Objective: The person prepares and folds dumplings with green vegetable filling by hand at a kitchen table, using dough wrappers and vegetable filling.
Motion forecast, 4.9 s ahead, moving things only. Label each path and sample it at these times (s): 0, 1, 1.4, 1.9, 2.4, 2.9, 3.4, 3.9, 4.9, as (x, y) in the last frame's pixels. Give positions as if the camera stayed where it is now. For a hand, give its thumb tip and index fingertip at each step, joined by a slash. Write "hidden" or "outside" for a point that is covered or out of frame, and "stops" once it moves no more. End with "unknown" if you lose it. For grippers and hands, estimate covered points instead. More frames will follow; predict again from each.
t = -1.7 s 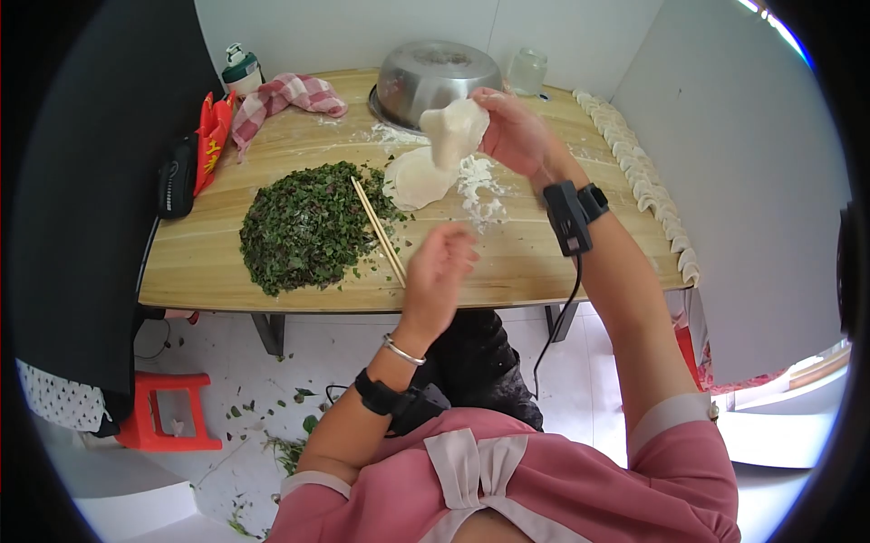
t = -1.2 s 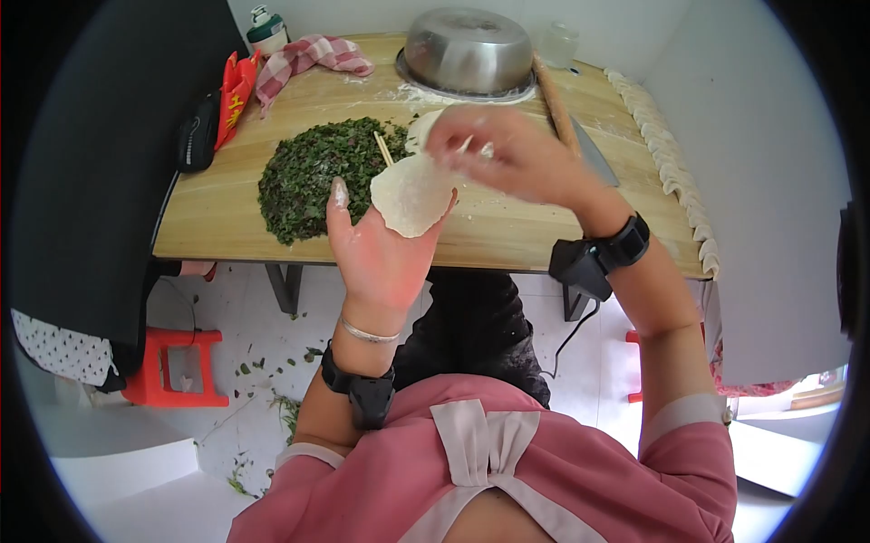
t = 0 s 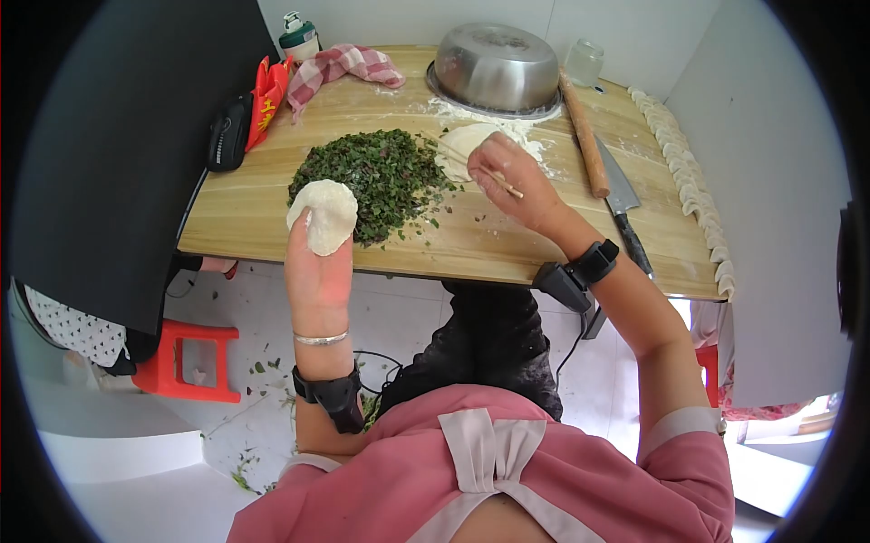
round dumpling wrapper: (326, 214) (333, 219) (336, 222) (347, 225) (398, 188) (360, 177) (336, 184) (370, 189) (387, 202)
pair of wooden chopsticks: (472, 164) (453, 215) (487, 179) (482, 168) (489, 158) (500, 150) (468, 171) (482, 147) (438, 209)
portion of chopped green filling: hidden hidden hidden (416, 171) (404, 165) (361, 181) (337, 188) (370, 193) (386, 202)
left hand: (302, 209)/(313, 190) (311, 212)/(324, 191) (313, 217)/(327, 194) (322, 218)/(339, 195) (369, 175)/(396, 156) (324, 170)/(354, 149) (301, 180)/(326, 155) (330, 179)/(364, 160) (345, 190)/(380, 168)
right hand: (478, 175)/(478, 169) (474, 242)/(466, 233) (509, 166)/(493, 163) (497, 155)/(488, 159) (514, 142)/(502, 148) (527, 140)/(511, 138) (486, 154)/(475, 159) (509, 131)/(497, 137) (451, 225)/(439, 211)

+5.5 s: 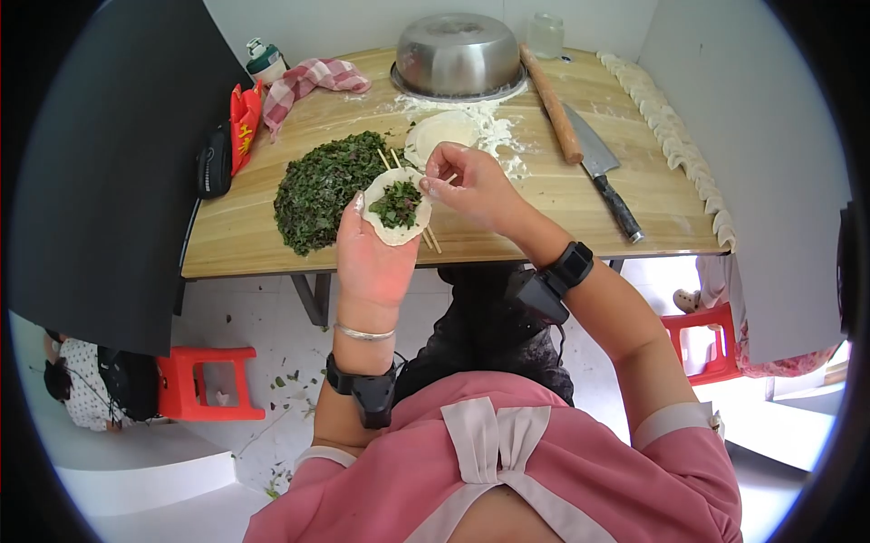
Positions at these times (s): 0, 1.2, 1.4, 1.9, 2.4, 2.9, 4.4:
round dumpling wrapper: (397, 206) (397, 196) (397, 195) (426, 145) (474, 109) (455, 111) (461, 120)
left hand: (359, 195)/(391, 173) (348, 191)/(400, 160) (397, 200)/(407, 169) (437, 147)/(434, 127) (483, 120)/(482, 103) (456, 114)/(455, 96) (465, 124)/(466, 106)
right hand: (424, 184)/(432, 182) (430, 206)/(428, 195) (429, 192)/(431, 182) (455, 138)/(458, 130) (492, 108)/(496, 97) (489, 137)/(508, 128) (480, 132)/(496, 128)

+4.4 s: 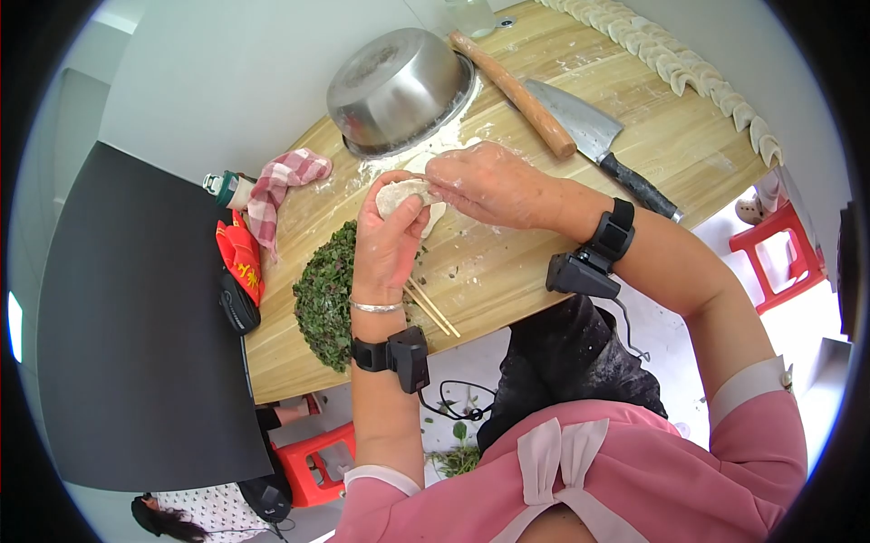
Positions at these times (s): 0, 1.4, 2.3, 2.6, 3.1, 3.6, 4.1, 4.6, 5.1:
round dumpling wrapper: (405, 197) (411, 201) (418, 187) (425, 186) (431, 195) (430, 196) (398, 197) (424, 198) (439, 207)
left hand: (413, 199)/(405, 174) (427, 200)/(425, 180) (423, 189)/(432, 169) (412, 189)/(426, 166) (425, 190)/(432, 170) (424, 186)/(433, 166) (385, 178)/(393, 175) (411, 180)/(424, 172) (425, 184)/(440, 181)
right hand: (431, 201)/(448, 184) (437, 208)/(449, 186) (439, 188)/(447, 177) (436, 187)/(452, 170) (435, 185)/(453, 171) (437, 185)/(451, 177) (491, 174)/(475, 148) (448, 158)/(453, 152) (442, 187)/(449, 176)

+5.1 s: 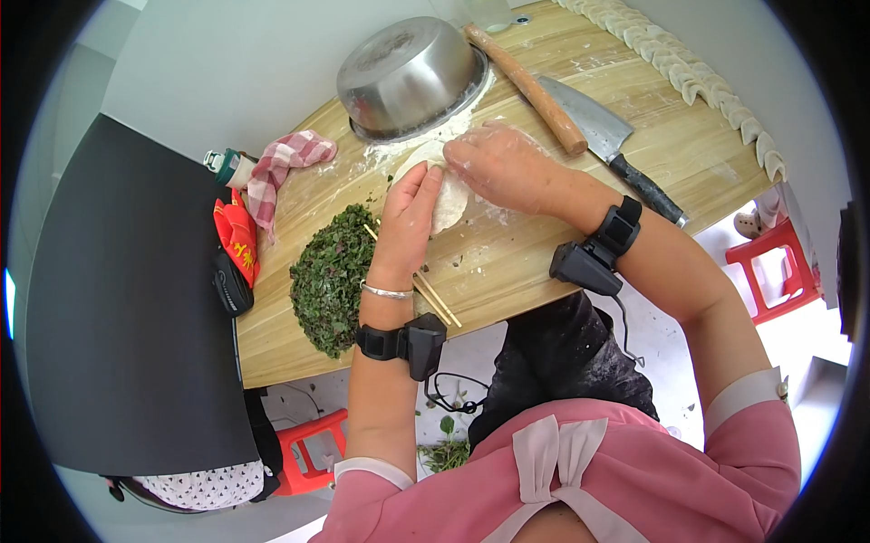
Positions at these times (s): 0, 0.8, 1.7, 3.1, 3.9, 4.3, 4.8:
round dumpling wrapper: (449, 194) (453, 198) (455, 203) (446, 177) (452, 184) (435, 173) (450, 196)
right hand: (454, 174)/(461, 164) (459, 173)/(461, 162) (453, 174)/(464, 167) (448, 164)/(442, 159) (453, 183)/(449, 169) (449, 164)/(444, 162) (449, 192)/(439, 185)

